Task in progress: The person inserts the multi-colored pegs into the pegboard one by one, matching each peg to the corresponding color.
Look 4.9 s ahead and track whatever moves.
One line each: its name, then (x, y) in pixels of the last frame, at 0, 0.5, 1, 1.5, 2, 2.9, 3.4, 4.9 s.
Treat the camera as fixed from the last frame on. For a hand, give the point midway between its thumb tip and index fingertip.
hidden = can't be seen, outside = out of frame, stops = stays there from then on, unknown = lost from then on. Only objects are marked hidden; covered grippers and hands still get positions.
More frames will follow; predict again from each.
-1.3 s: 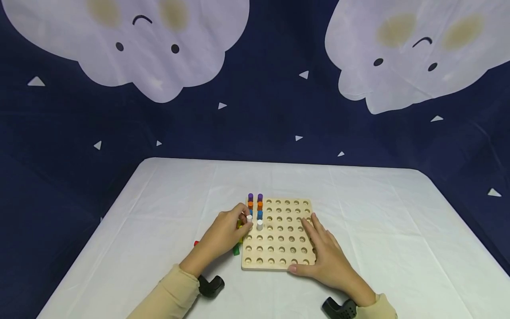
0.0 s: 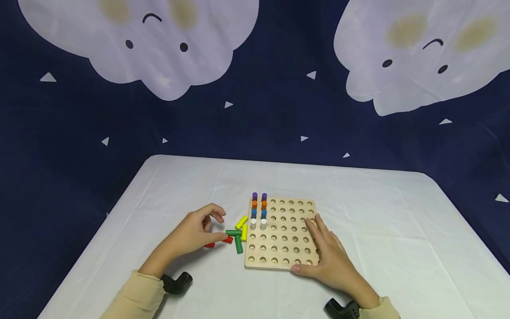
red peg: (210, 245) (203, 242) (210, 230) (232, 228) (255, 226) (264, 231) stops
left hand: (226, 228) (212, 245) (217, 232) (235, 229) (257, 228) (268, 231) (268, 236) (228, 241)

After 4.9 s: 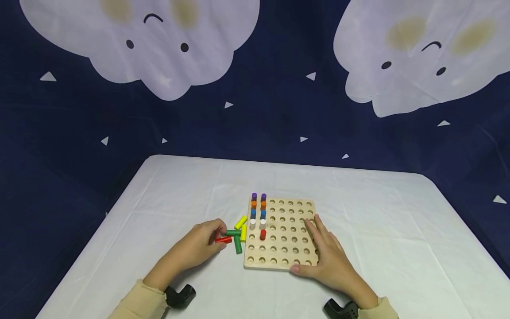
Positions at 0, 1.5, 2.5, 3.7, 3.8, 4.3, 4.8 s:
red peg: (224, 240) (251, 228) (251, 233) stops
left hand: (227, 241) (256, 230) (255, 236) (231, 230) (232, 230) (231, 228) (240, 230)

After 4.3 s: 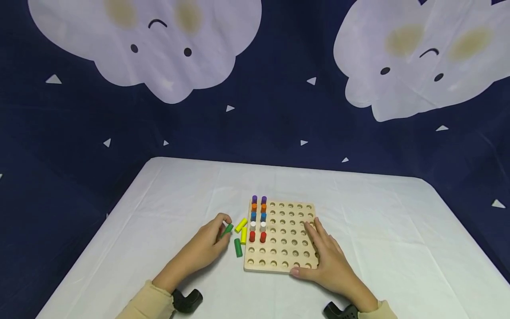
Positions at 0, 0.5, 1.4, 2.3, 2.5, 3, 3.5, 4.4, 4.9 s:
green peg: (227, 230) (237, 230) (263, 244) stops
green peg: (238, 248) (238, 248) (238, 248) (238, 248) (238, 248) (238, 248) (238, 243) (247, 239) (252, 241)
left hand: (232, 230) (240, 231) (267, 248) (266, 249) (263, 249) (237, 241) (243, 246) (251, 243) (256, 245)

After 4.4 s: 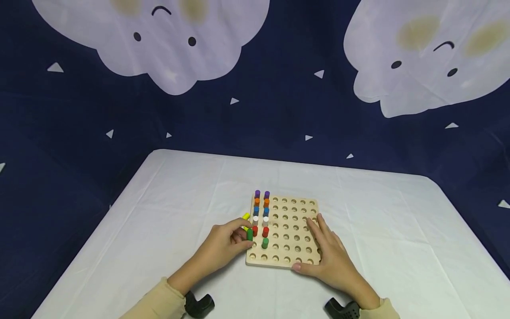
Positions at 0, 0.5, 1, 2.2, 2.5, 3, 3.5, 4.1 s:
yellow peg: (245, 217) (245, 217) (245, 217) (242, 216) (242, 216) (242, 217) (241, 218) (248, 227)
left hand: (254, 238) (258, 240) (257, 245) (243, 230) (240, 226) (244, 221) (241, 219) (252, 230)

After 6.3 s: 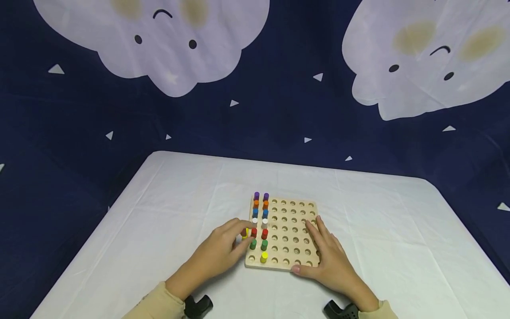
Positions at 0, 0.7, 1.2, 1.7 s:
left hand: (255, 235) (249, 229) (247, 235) (244, 237)

